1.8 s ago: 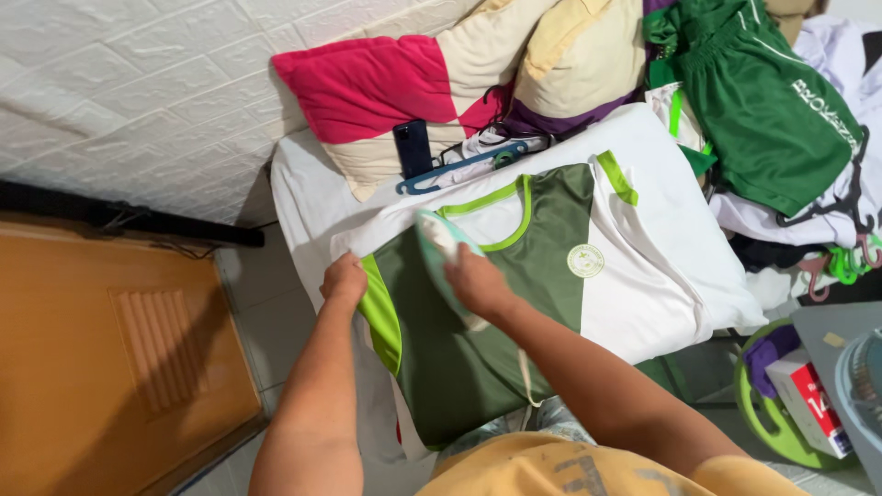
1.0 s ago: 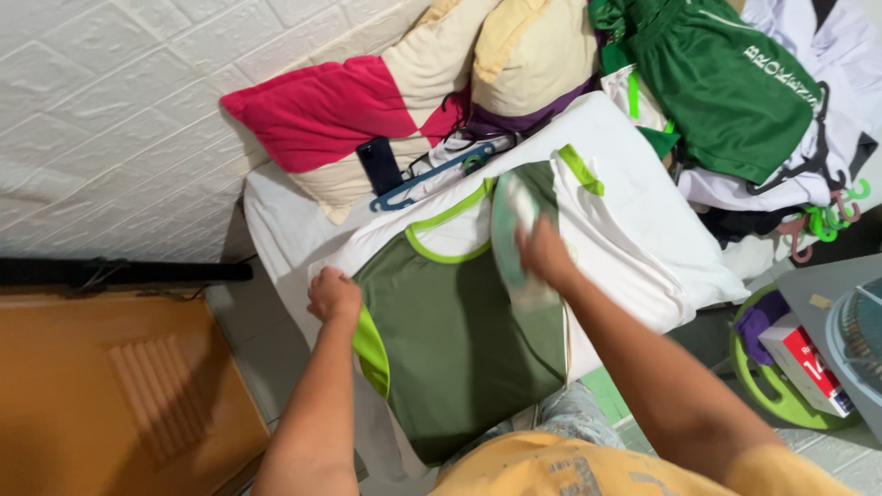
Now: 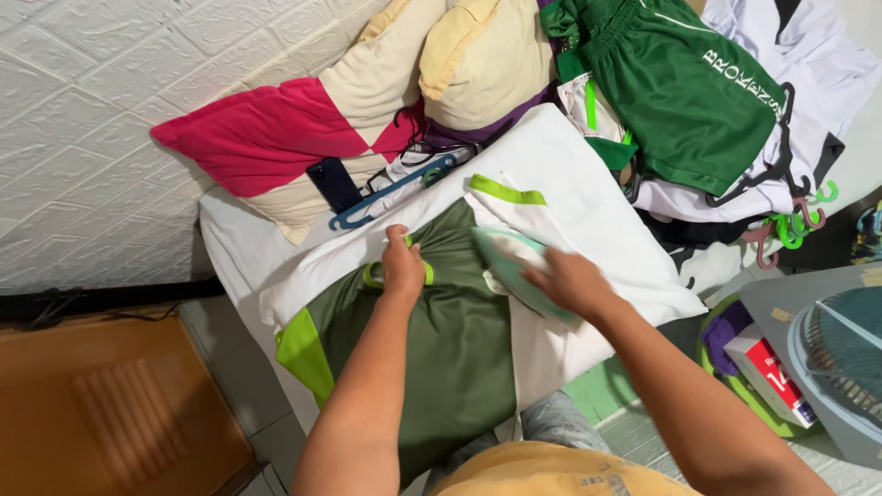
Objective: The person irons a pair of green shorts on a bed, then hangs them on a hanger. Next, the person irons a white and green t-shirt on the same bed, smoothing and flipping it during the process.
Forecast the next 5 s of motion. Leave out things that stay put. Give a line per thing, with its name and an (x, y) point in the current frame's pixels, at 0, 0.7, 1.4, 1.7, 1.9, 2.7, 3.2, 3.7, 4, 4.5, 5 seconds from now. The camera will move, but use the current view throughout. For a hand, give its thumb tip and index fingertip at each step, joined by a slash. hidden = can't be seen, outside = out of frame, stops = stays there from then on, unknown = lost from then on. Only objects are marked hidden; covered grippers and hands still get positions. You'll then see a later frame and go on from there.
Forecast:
teal and white clothes iron: (524, 271) (677, 363) (699, 257) (698, 251) (688, 240) (522, 199) (591, 264) (560, 210) (618, 237) (670, 196) (615, 210)
green and white t-shirt: (469, 331) (471, 307) (467, 305) (465, 301) (467, 302) (456, 316) (463, 325) (472, 326) (473, 314) (469, 333) (436, 376)
left hand: (415, 245)/(403, 232) (566, 201)/(585, 192) (578, 323)/(582, 324) (580, 268)/(591, 252) (577, 278)/(592, 265) (558, 307)/(563, 302) (563, 359)/(578, 351) (490, 256)/(489, 249) (477, 221)/(463, 211) (463, 282)/(456, 286) (483, 351)/(491, 314)
right hand: (526, 275)/(549, 268) (678, 360)/(706, 355) (697, 254)/(731, 260) (691, 249)/(725, 258) (679, 248)/(711, 252) (514, 216)/(532, 204) (586, 271)/(599, 256) (551, 211)/(574, 202) (616, 239)/(642, 238) (672, 231)/(677, 215) (595, 238)/(603, 217)

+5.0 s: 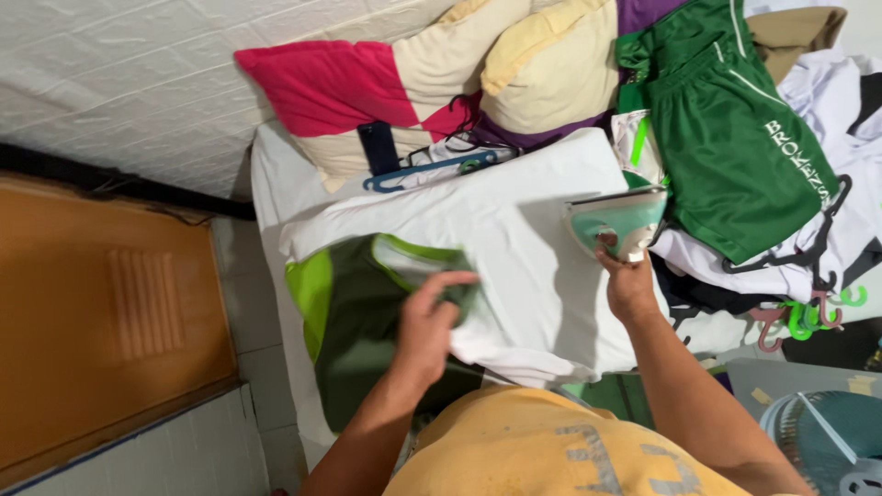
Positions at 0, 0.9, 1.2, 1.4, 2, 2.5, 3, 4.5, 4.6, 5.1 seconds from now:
teal and white clothes iron: (617, 223) (603, 249) (603, 249) (603, 249) (603, 249) (603, 249) (603, 249) (533, 258) (520, 222) (488, 244)
green and white t-shirt: (407, 324) (410, 321) (334, 148) (437, 160) (418, 259) (391, 207) (414, 254) (412, 234) (406, 234) (406, 250)
left hand: (454, 312)/(471, 280) (317, 353)/(340, 312) (42, 236)/(27, 199) (162, 281)/(175, 276) (458, 364)/(466, 340) (331, 250)/(335, 224) (407, 355)/(418, 347) (496, 195)/(499, 191) (484, 193)/(488, 184) (456, 212)/(461, 197)
right hand: (596, 251)/(609, 234) (460, 198)/(442, 210) unknown

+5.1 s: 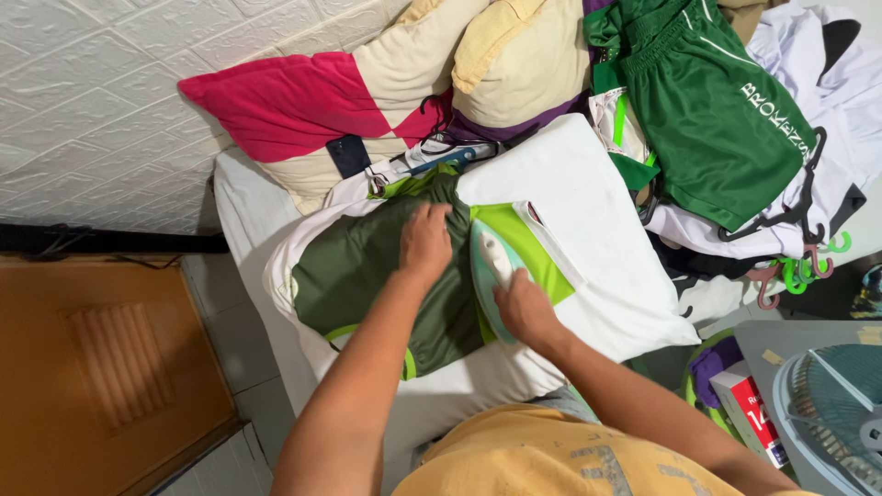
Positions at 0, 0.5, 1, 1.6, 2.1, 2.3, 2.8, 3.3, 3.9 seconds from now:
teal and white clothes iron: (498, 280) (552, 289) (460, 369) (554, 294) (495, 314) (495, 275) (614, 335) (618, 216) (613, 223)
green and white t-shirt: (400, 276) (405, 277) (396, 278) (405, 280) (400, 275) (398, 272) (404, 285) (393, 283) (158, 435)
left hand: (447, 230)/(451, 213) (433, 364)/(436, 356) (400, 386)/(408, 372) (452, 389)/(452, 377) (425, 363)/(435, 371) (424, 356)/(433, 362) (446, 336)/(453, 341) (430, 328)/(424, 336) (260, 370)/(282, 329)
right hand: (497, 286)/(518, 281) (562, 281)/(574, 258) (467, 373)/(466, 345) (543, 276)/(569, 273) (493, 308)/(502, 310) (494, 262)/(512, 262) (615, 316)/(632, 305) (606, 244)/(618, 209) (600, 262)/(617, 252)

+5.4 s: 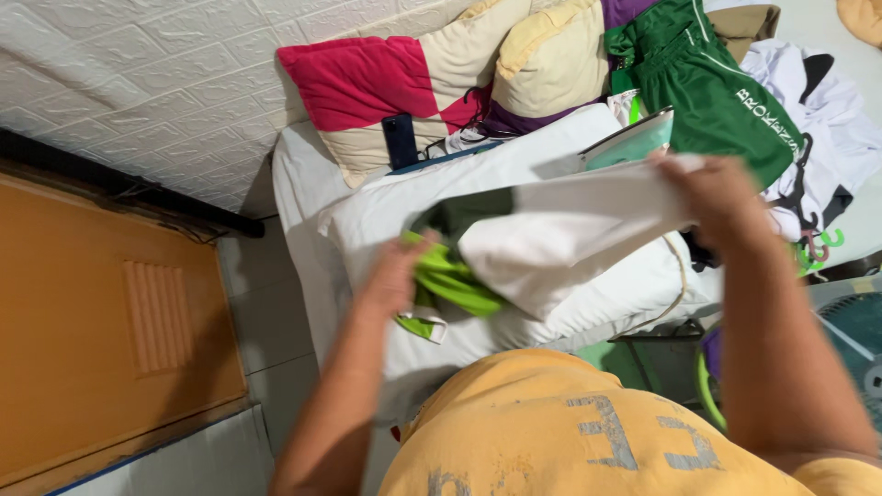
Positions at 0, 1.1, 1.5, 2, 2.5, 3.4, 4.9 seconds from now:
teal and white clothes iron: (630, 146) (630, 146) (630, 146) (630, 146) (617, 133) (453, 230) (501, 170)
green and white t-shirt: (531, 241) (464, 80) (472, 235) (493, 261) (491, 250) (479, 243) (486, 244)
left hand: (427, 240)/(430, 248) (295, 109)/(281, 54) (398, 363)/(396, 356) (427, 404)/(424, 399) (370, 303)/(381, 317) (333, 257)/(312, 253) (460, 306)/(449, 263)
right hand: (660, 162)/(671, 188) outside (619, 261)/(630, 258) (651, 289)/(658, 282) (613, 179)/(624, 162) (485, 261)/(492, 244) (517, 214)/(533, 204)

